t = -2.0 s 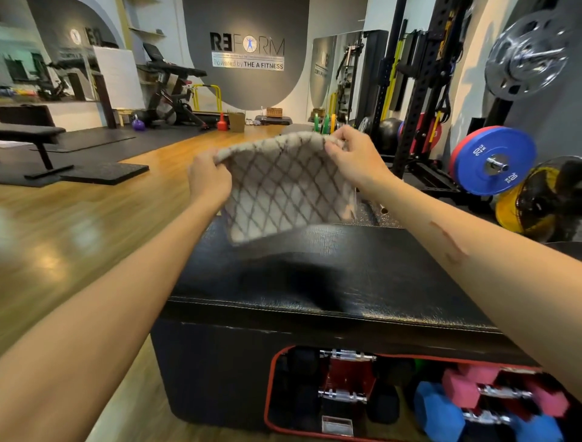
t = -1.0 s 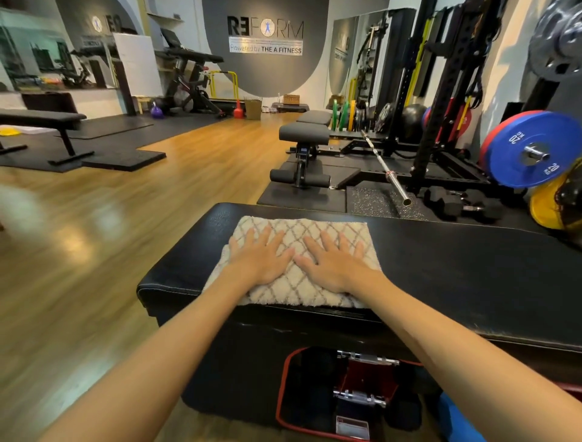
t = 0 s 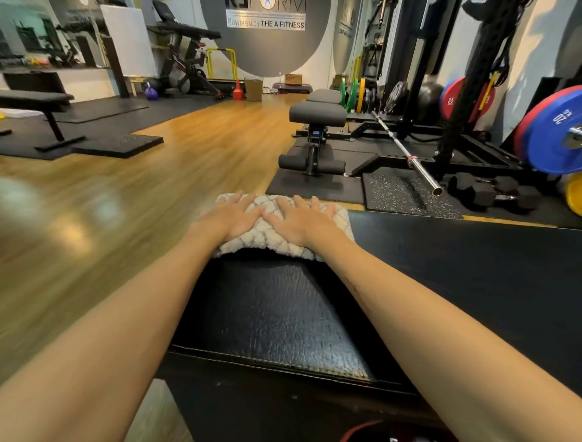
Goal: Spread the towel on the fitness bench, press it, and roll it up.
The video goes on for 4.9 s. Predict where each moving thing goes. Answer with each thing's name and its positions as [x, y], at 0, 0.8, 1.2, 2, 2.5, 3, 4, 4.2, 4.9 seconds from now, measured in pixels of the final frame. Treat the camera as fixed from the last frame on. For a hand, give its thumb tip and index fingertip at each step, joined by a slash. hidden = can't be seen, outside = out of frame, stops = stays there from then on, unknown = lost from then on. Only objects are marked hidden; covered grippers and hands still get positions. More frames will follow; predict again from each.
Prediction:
white diamond-patterned towel: [277, 226] [260, 275] [268, 318] [444, 336] [460, 323] [422, 263] [422, 257] [444, 282] [579, 341]
left hand: [261, 205]/[253, 193] [237, 263]/[229, 236] [244, 296]/[225, 260] [439, 310]/[401, 267] [457, 300]/[420, 260] [419, 246]/[394, 222] [422, 242]/[395, 217] [445, 266]/[411, 235] outside/[529, 272]
right hand: [266, 211]/[279, 197] [244, 272]/[263, 241] [256, 312]/[271, 268] [464, 329]/[447, 281] [481, 316]/[464, 272] [436, 257]/[430, 230] [437, 251]/[433, 226] [465, 279]/[454, 247] outside/[578, 290]

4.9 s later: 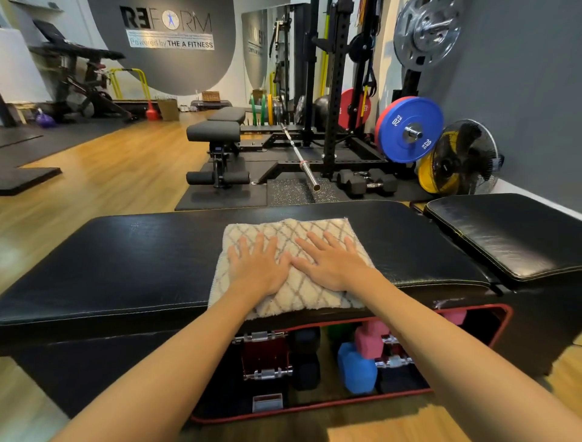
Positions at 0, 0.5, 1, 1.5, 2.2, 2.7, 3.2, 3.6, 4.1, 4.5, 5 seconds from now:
white diamond-patterned towel: [290, 264] [332, 250] [312, 225] [309, 224] [328, 250] [374, 257] [401, 250] [385, 226] [367, 216] [371, 227] [332, 239]
left hand: [286, 251]/[272, 231] [326, 237]/[312, 221] [306, 213]/[296, 201] [305, 212]/[294, 200] [325, 238]/[312, 221] [374, 243]/[362, 225] [405, 236]/[393, 220] [389, 214]/[381, 202] [369, 202]/[363, 194] [373, 216]/[363, 202] [327, 228]/[318, 213]
right hand: [292, 257]/[296, 236] [337, 244]/[339, 227] [314, 217]/[319, 204] [312, 216]/[318, 203] [334, 245]/[341, 227] [383, 251]/[389, 232] [411, 244]/[419, 228] [392, 221]/[403, 211] [372, 207]/[382, 197] [375, 223]/[384, 210] [331, 235]/[342, 219]

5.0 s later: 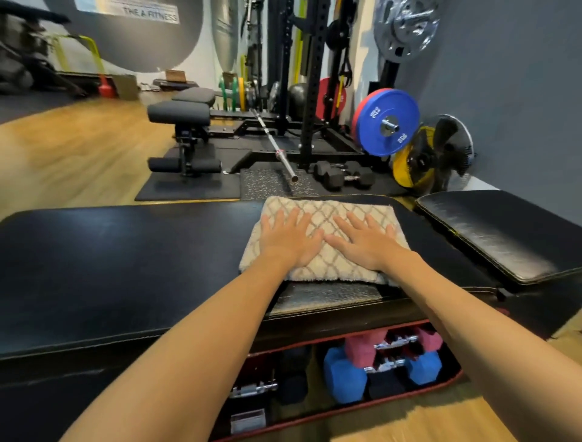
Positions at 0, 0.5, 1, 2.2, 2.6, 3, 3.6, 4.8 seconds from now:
white diamond-patterned towel: [324, 239] [202, 244] [18, 295] [141, 229] [144, 248] [152, 271] [162, 247] [216, 277]
left hand: [320, 227]/[308, 209] [190, 233]/[180, 214] outside [129, 214]/[117, 199] [136, 235]/[122, 215] [140, 256]/[126, 231] [153, 234]/[139, 215] [207, 259]/[190, 233]
right hand: [325, 235]/[334, 216] [195, 240]/[211, 216] outside/[30, 250] [133, 218]/[154, 200] [142, 241]/[163, 219] [149, 263]/[169, 233] [157, 240]/[177, 217] [217, 268]/[229, 237]

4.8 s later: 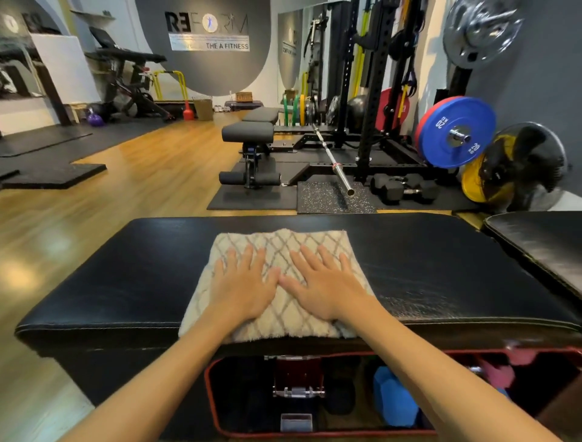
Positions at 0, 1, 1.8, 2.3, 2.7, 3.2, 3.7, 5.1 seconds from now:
white diamond-patterned towel: [280, 283] [297, 257] [302, 260] [304, 257] [268, 248] [256, 253] [338, 227] [156, 227]
left hand: [274, 266]/[260, 243] [225, 252]/[223, 258] [298, 241]/[297, 228] [307, 243]/[302, 224] [243, 251]/[203, 240] [240, 250]/[231, 254] [344, 211]/[343, 215] [143, 239]/[148, 222]
right hand: [282, 275]/[292, 249] [367, 250]/[363, 233] [358, 249]/[379, 260] [358, 245]/[366, 249] [259, 197]/[261, 203] [222, 270]/[220, 268] [359, 262]/[357, 215] [286, 248]/[318, 233]

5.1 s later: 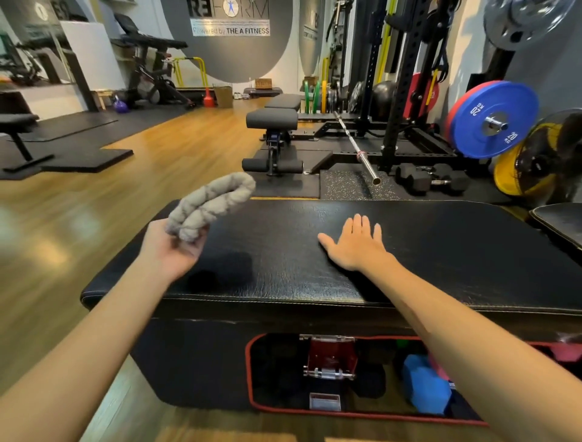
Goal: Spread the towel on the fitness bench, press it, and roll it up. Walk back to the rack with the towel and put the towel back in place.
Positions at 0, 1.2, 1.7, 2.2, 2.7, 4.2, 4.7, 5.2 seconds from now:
white diamond-patterned towel: [209, 204] [303, 238] [168, 271] [280, 209] [277, 224] [272, 268] [181, 236] [280, 238]
left hand: [198, 216]/[202, 199] [297, 229]/[278, 218] [152, 269]/[136, 277] [286, 219]/[286, 204] [260, 221]/[244, 208] [238, 267]/[238, 254] [123, 203]/[118, 205] [262, 212]/[251, 214]
right hand: [324, 231]/[355, 218] [296, 225]/[306, 211] [140, 260]/[162, 239] [273, 215]/[277, 203] [261, 222]/[261, 203] [266, 315]/[268, 264] [186, 242]/[184, 221] [287, 213]/[302, 219]

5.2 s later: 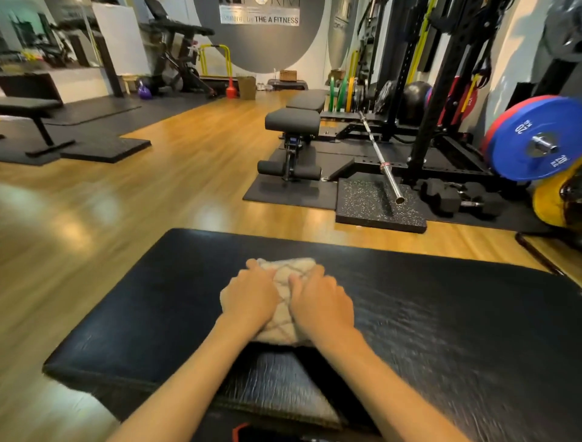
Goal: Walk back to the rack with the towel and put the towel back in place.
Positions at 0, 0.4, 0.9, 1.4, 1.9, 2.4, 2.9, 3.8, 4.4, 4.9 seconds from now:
white diamond-patterned towel: [286, 301] [284, 297] [293, 290] outside hidden hidden hidden hidden outside outside
left hand: [267, 266]/[254, 264] [270, 283]/[253, 291] [267, 254]/[254, 277] outside unknown
right hand: [295, 273]/[313, 276] [294, 273]/[313, 274] [299, 265]/[310, 279] outside unknown

